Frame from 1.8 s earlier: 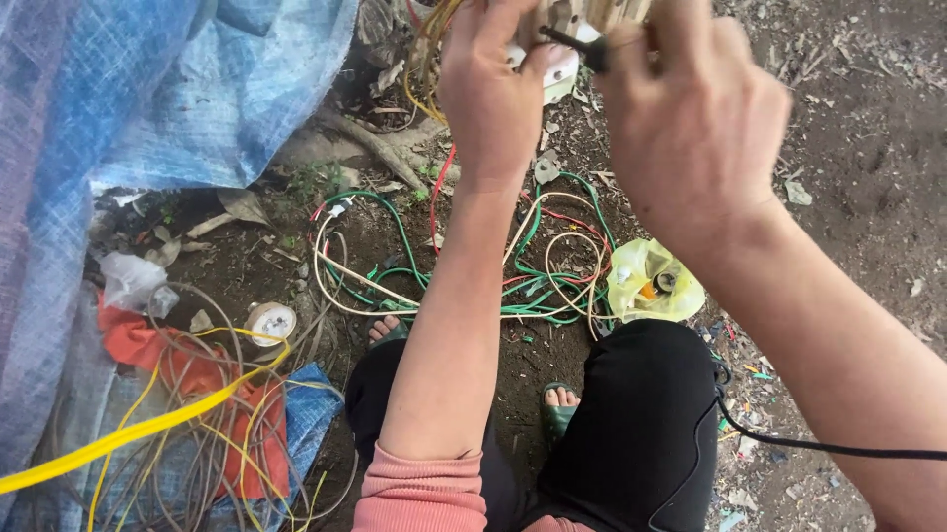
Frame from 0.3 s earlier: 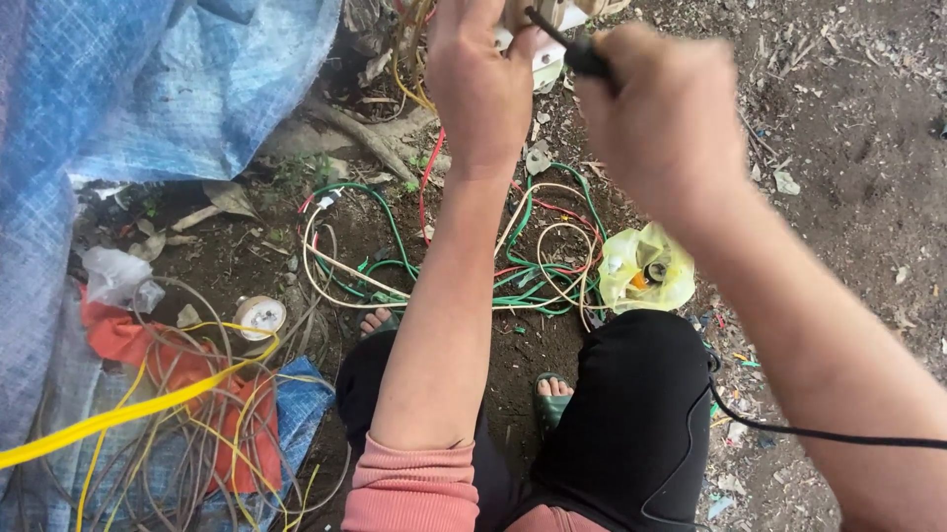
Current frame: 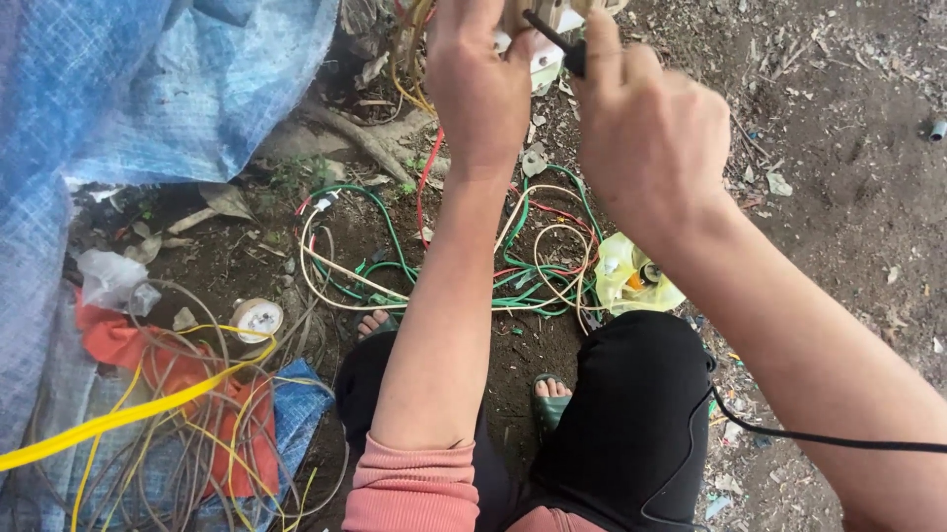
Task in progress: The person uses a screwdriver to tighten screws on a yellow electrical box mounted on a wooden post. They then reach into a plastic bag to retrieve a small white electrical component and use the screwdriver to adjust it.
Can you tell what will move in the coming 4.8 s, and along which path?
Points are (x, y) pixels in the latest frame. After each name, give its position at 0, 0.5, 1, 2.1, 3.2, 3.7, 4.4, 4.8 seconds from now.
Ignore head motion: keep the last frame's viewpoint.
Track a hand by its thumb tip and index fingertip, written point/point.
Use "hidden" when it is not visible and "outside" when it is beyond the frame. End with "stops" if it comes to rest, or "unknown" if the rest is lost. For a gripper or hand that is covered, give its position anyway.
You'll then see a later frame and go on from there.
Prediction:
dark-handled screwdriver: (574, 55) (572, 51) (567, 71) (571, 53) (563, 70) (562, 58) (558, 55) (550, 55)
right hand: (592, 75)/(606, 20) (598, 68)/(609, 47) (589, 92)/(595, 83) (595, 59)/(612, 52) (580, 82)/(592, 68) (581, 69)/(596, 45) (584, 60)/(600, 56) (582, 67)/(585, 58)

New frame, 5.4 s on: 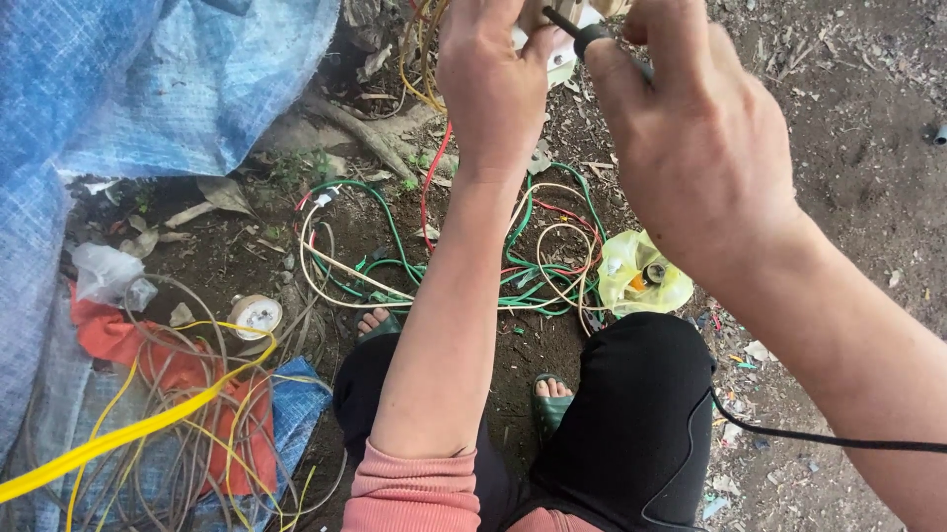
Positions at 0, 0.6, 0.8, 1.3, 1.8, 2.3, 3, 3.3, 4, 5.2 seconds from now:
dark-handled screwdriver: (589, 40) (585, 46) (582, 42) (586, 38) (601, 43) (619, 247) (584, 255) (572, 268) (680, 304) (577, 279)
yellow plastic bag: (644, 273) (644, 273) (644, 273) (644, 273) (644, 273) (644, 273) (644, 273) (644, 273) (644, 273) (608, 284)
left hand: (566, 25)/outside (557, 30)/outside (554, 34)/outside (554, 32)/outside (551, 28)/outside (525, 58)/outside (535, 23)/outside (524, 9)/outside (373, 58)/(363, 43) (375, 372)/(355, 347)
right hand: (613, 63)/(621, 63) (618, 65)/(622, 31) (606, 65)/(626, 70) (625, 51)/(628, 28) (636, 57)/(649, 35) (627, 268)/(627, 245) (589, 267)/(584, 251) (577, 279)/(571, 262) (679, 306)/(670, 297) (574, 283)/(576, 282)

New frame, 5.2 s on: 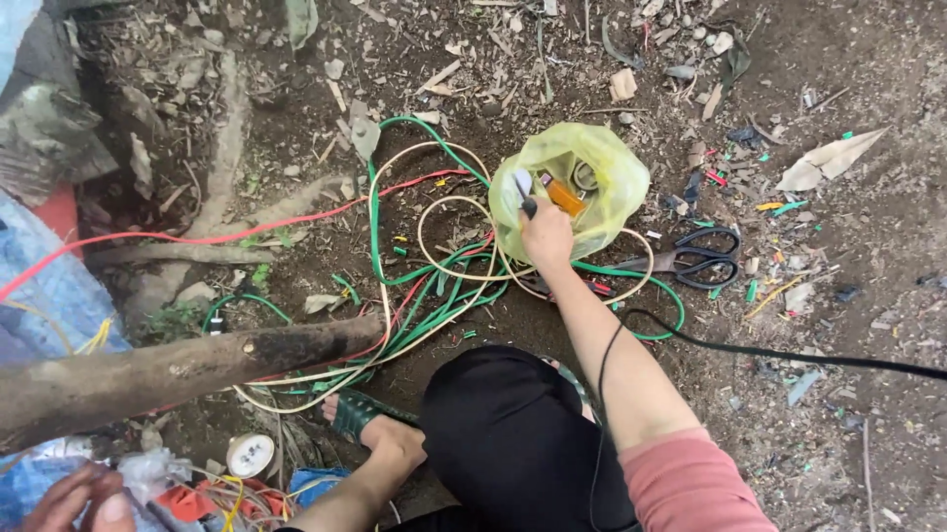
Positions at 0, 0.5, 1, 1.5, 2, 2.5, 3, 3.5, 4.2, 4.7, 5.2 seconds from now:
dark-handled screwdriver: (528, 204) (568, 192) (509, 256) (557, 250) (533, 242) (591, 246) (566, 224) (531, 275) (613, 218) (545, 249) (574, 234)
yellow plastic bag: (570, 189) (567, 197) (558, 203) (558, 203) (559, 205) (576, 201) (564, 195) (560, 199) (566, 207) (574, 204) (573, 200)
left hand: (370, 414)/(343, 403) (357, 411)/(326, 400) (350, 408)/(323, 399) (348, 411)/(325, 398) (353, 414)/(325, 403) (350, 412)/(325, 403) (347, 414)/(323, 406) (357, 423)/(327, 410) (354, 425)/(325, 412) (355, 418)/(329, 409) (358, 424)/(334, 413)
right hand: (524, 215)/(531, 205) (553, 207)/(566, 199) (521, 263)/(511, 247) (574, 265)/(560, 244) (556, 248)/(535, 230) (587, 250)/(581, 246) (555, 230)/(556, 210) (539, 279)/(527, 263) (601, 226)/(603, 202) (549, 259)/(552, 232) (556, 243)/(559, 236)

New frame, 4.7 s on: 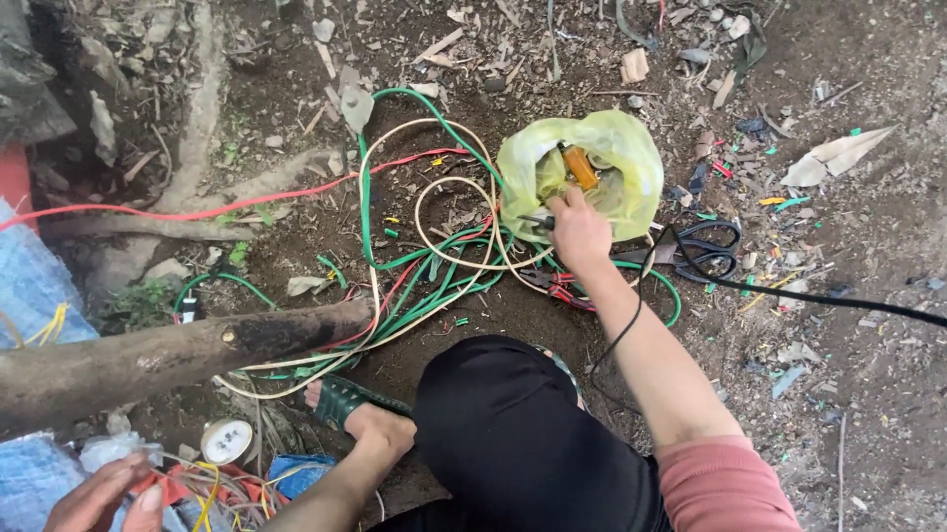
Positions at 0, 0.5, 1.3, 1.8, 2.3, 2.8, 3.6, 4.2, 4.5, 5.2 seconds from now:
dark-handled screwdriver: (546, 222) (578, 207) (496, 246) (582, 178) (598, 161) (635, 155) (638, 158) hidden hidden (576, 233)
yellow plastic bag: (580, 174) (579, 170) (566, 175) (568, 175) (577, 173) (585, 174) (602, 168) (600, 158) (595, 159) (593, 167)
left hand: (343, 394)/(315, 385) (347, 400)/(321, 389) (341, 392)/(314, 384) (342, 389)/(315, 384) (350, 395)/(323, 388) (170, 513)/(158, 491) (171, 529)/(155, 501) (180, 531)/(162, 500) (176, 531)/(160, 501) (136, 506)/(133, 487)
right hand: (550, 233)/(554, 204) (559, 216)/(562, 209) (490, 252)/(493, 247) (573, 191)/(579, 163) (616, 170)/(610, 158) (617, 166)/(619, 160) (615, 159)/(642, 140) (578, 186)/(583, 167) (567, 192)/(568, 168) (588, 237)/(582, 214)

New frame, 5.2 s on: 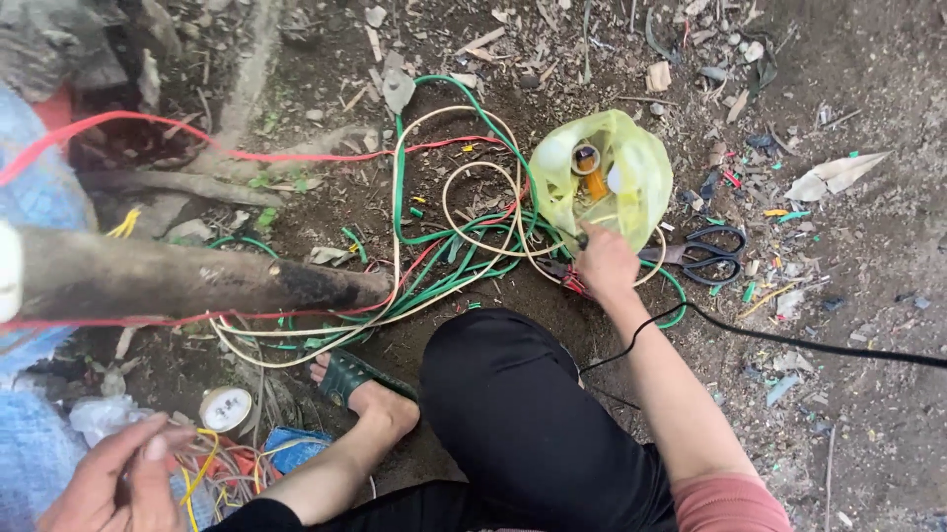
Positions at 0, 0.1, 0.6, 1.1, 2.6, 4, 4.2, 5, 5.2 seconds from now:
dark-handled screwdriver: (582, 241) (596, 237) (622, 221) (647, 206) (641, 255) (634, 222) (646, 205) (576, 193) (573, 172)
yellow plastic bag: (601, 180) (598, 179) (605, 191) (611, 192) (623, 166) (614, 191) (614, 191) (622, 195) (625, 190)
left hand: (150, 448)/(149, 430) (154, 450)/(150, 430) (172, 442)/(125, 401) (630, 264)/(609, 221) (575, 192)/(553, 160) (565, 218)/(556, 196) (564, 217)/(554, 197) (559, 234)/(545, 215) (554, 236)/(546, 215)
right hand: (593, 245)/(588, 223) (605, 239)/(601, 225) (633, 269)/(634, 267) (635, 221)/(640, 206) (639, 259)/(642, 243) (637, 225)/(639, 197) (637, 206)/(654, 170) (593, 193)/(592, 198) (581, 197)/(576, 195)

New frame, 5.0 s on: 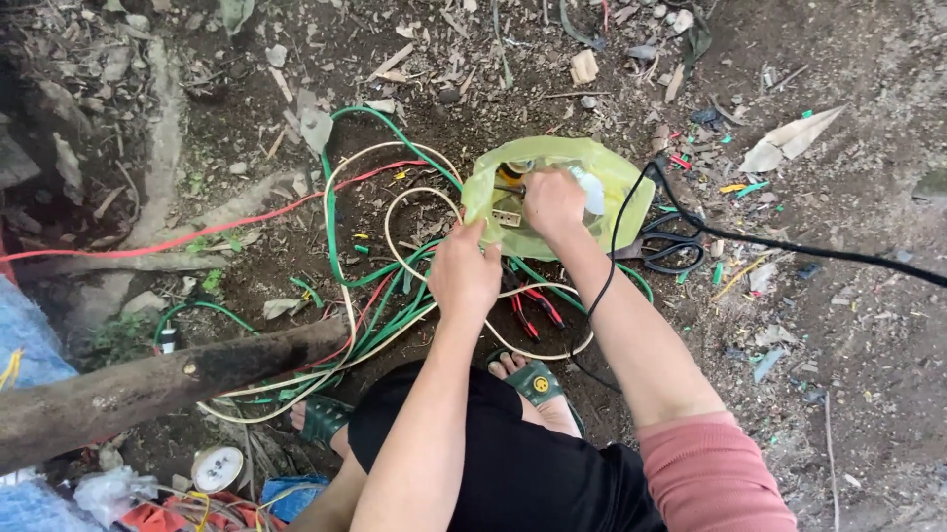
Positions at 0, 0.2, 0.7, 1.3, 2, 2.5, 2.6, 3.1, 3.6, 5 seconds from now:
dark-handled screwdriver: (519, 191) (513, 169) (527, 205) (583, 202) (570, 488) outside outside outside outside outside
yellow plastic bag: (556, 195) (559, 190) (570, 190) (570, 195) (599, 234) stops
small white electrical component: (506, 217) (506, 217) (506, 217) (553, 217) outside outside outside outside outside outside
small brass-coloured insert: hidden hidden hidden hidden (491, 486) outside outside outside outside outside
left hand: (495, 248)/(481, 226) (491, 250)/(482, 227) (492, 252)/(481, 226) (500, 255)/(488, 226) (423, 442)/(455, 394) outside/(377, 497) outside/(378, 511) outside/(376, 519) outside/(372, 514) outside
right hand: (537, 189)/(538, 193) (525, 195)/(521, 192) (531, 219)/(536, 209) (577, 212)/(591, 213) (498, 499)/(491, 470) outside outside outside outside outside

